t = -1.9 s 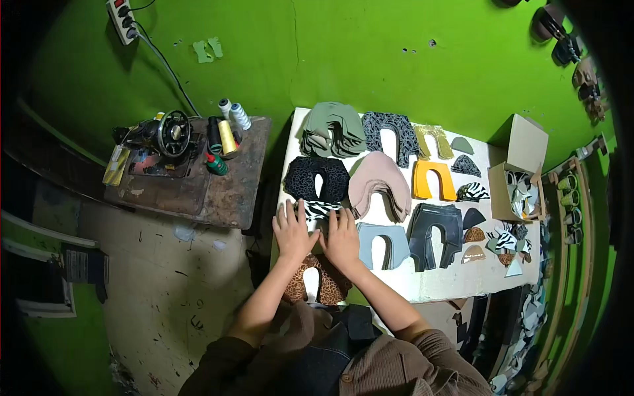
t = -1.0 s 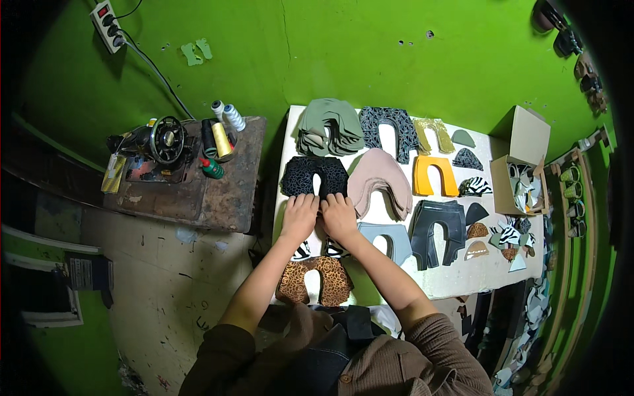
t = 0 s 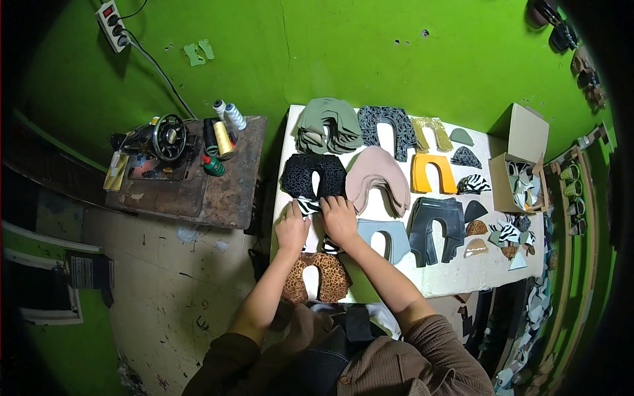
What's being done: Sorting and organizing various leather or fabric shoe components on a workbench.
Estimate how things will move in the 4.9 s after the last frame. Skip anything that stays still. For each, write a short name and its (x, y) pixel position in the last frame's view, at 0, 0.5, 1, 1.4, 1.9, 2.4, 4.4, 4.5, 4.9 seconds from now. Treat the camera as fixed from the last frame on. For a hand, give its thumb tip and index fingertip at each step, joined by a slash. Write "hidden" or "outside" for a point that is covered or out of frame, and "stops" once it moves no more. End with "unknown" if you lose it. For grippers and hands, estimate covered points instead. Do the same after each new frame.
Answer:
zebra-print half-moon piece: (510, 233) (510, 233) (510, 233) (510, 233) (510, 233) (500, 234) (480, 229) stops
zebra-print half-moon piece: hidden hidden hidden hidden (491, 228) (491, 228) (503, 219) (501, 223) (498, 234)
left hand: (308, 219)/(292, 200) (327, 232)/(318, 216) (422, 266)/(423, 249) (447, 267)/(450, 252) (473, 254)/(474, 240) (492, 247)/(491, 236) (465, 233)/(460, 229) stops
right hand: (321, 215)/(324, 199) (345, 241)/(346, 221) (435, 268)/(434, 260) (455, 271)/(454, 262) (491, 247)/(491, 239) (498, 239)/(496, 228) (502, 216)/(499, 215) (500, 219)/(497, 217) (494, 225)/(491, 223)

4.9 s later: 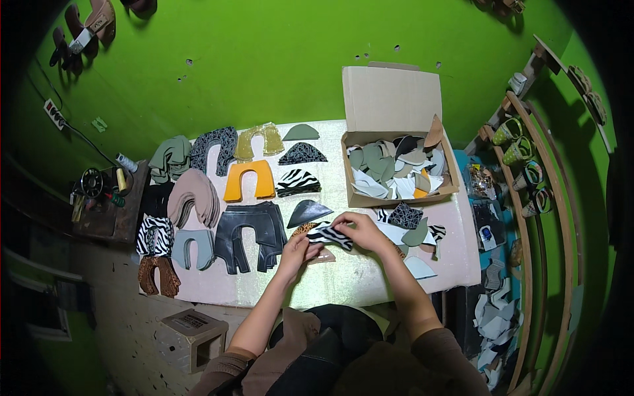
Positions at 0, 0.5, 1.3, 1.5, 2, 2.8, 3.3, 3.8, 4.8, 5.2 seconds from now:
zebra-print half-moon piece: (322, 234) (324, 244) (319, 247) (320, 243) (323, 241) (323, 244) (322, 245) (308, 227) (290, 184) (298, 184)
zebra-print half-moon piece: (339, 238) (327, 243) (320, 246) (321, 243) (324, 241) (324, 244) (323, 245) (308, 227) (290, 184) (297, 184)
left hand: (306, 238)/(311, 233) (312, 240)/(323, 240) (312, 242)/(321, 241) (308, 240)/(317, 239) (310, 241)/(316, 241) (310, 242)/(316, 242) (315, 246)/(319, 245) (314, 240)/(304, 219) (290, 198)/(281, 176) (296, 201)/(291, 178)
right hand: (338, 226)/(335, 224) (328, 236)/(324, 235) (324, 244)/(322, 236) (328, 249)/(322, 234) (326, 254)/(323, 232) (328, 255)/(324, 232) (327, 256)/(322, 232) (316, 238)/(309, 212) (301, 198)/(292, 175) (305, 200)/(298, 176)

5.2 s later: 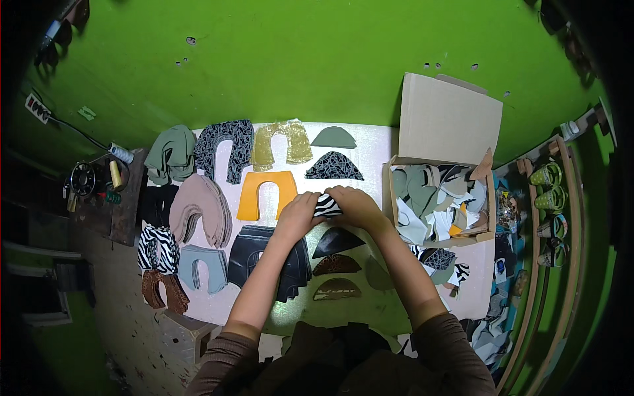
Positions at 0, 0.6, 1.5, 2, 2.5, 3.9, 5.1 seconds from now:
black and grey patterned U-shaped shoe upper: (438, 258) (438, 258) (438, 258) (438, 258) (438, 258) (433, 284) (338, 300)
left hand: (322, 222)/(318, 194) (319, 222)/(310, 199) (313, 220)/(308, 202) (343, 276)/(340, 265) (380, 288)/(379, 279) (421, 295)/(405, 276) (321, 295)/(319, 286)
right hand: (333, 221)/(328, 193) (338, 224)/(338, 196) (346, 220)/(347, 201) (355, 284)/(355, 271) (397, 273)/(406, 257) (451, 276)/(451, 270) (363, 299)/(363, 283)

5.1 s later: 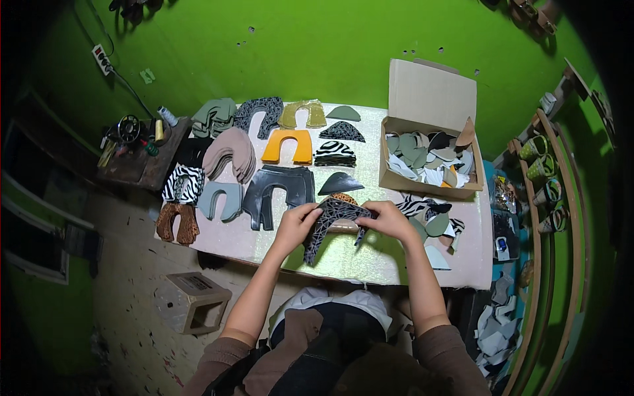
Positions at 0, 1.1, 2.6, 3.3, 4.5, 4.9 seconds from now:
black and grey patterned U-shaped shoe upper: (336, 212) (297, 145) (264, 106) stops
left hand: (322, 212)/(321, 209) (271, 161)/(270, 159) (260, 122)/(261, 111) (335, 193)/(332, 196) (398, 212)/(393, 215) (388, 219)/(386, 214)
right hand: (359, 226)/(360, 213) (328, 144)/(331, 139) (277, 119)/(276, 110) (338, 190)/(340, 188) (415, 221)/(422, 201) (410, 216)/(410, 210)

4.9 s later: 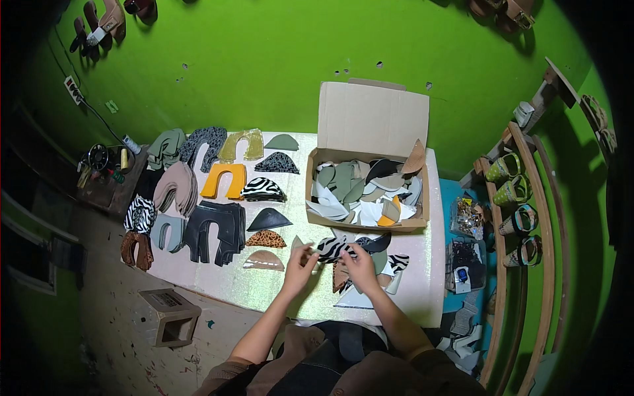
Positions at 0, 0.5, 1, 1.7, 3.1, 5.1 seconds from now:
zebra-print half-moon piece: (330, 249) (311, 245) (308, 244) (329, 251) (301, 248) (260, 190)
zebra-print half-moon piece: (342, 249) (329, 252) (333, 245) (330, 249) (302, 247) (261, 189)
left hand: (316, 255)/(317, 249) (299, 249)/(302, 247) (294, 250)/(299, 249) (315, 261)/(320, 258) (291, 261)/(286, 243) (264, 208)/(262, 179)
right hand: (339, 252)/(342, 246) (336, 254)/(333, 243) (338, 254)/(337, 248) (324, 257)/(330, 258) (316, 249)/(316, 238) (271, 207)/(272, 176)

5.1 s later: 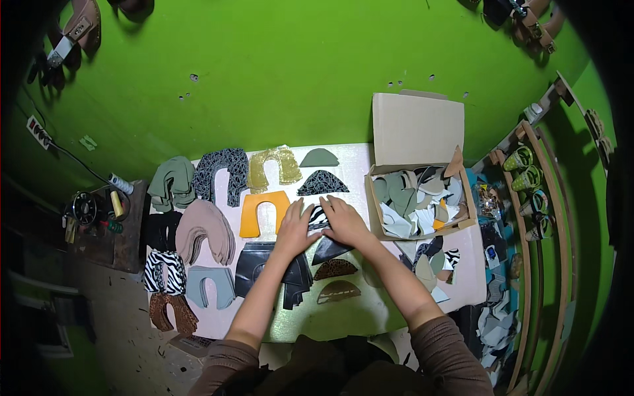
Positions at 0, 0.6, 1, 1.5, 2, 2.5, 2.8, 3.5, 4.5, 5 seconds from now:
leopard-print half-moon piece: hidden hidden hidden (417, 258) (429, 256) (426, 262) (402, 269) (385, 282) (381, 282) (362, 282)
leopard-print half-moon piece: hidden hidden hidden hidden hidden hidden (413, 277) (404, 271) (395, 264) (365, 280)
left hand: (319, 234)/(311, 203) (368, 288)/(363, 267) (392, 281)/(383, 261) (410, 273)/(391, 255) (391, 274)/(378, 251) (417, 272)/(407, 253) (400, 274)/(397, 269) (377, 284)/(377, 280) (368, 280)/(372, 281) (349, 281)/(360, 280)
right hand: (326, 230)/(323, 198) (378, 280)/(374, 264) (400, 258)/(404, 244) (420, 249)/(413, 244) (438, 243)/(437, 235) (435, 254)/(430, 250) (419, 267)/(415, 257) (410, 275)/(409, 261) (399, 271)/(399, 268) (376, 291)/(376, 286)

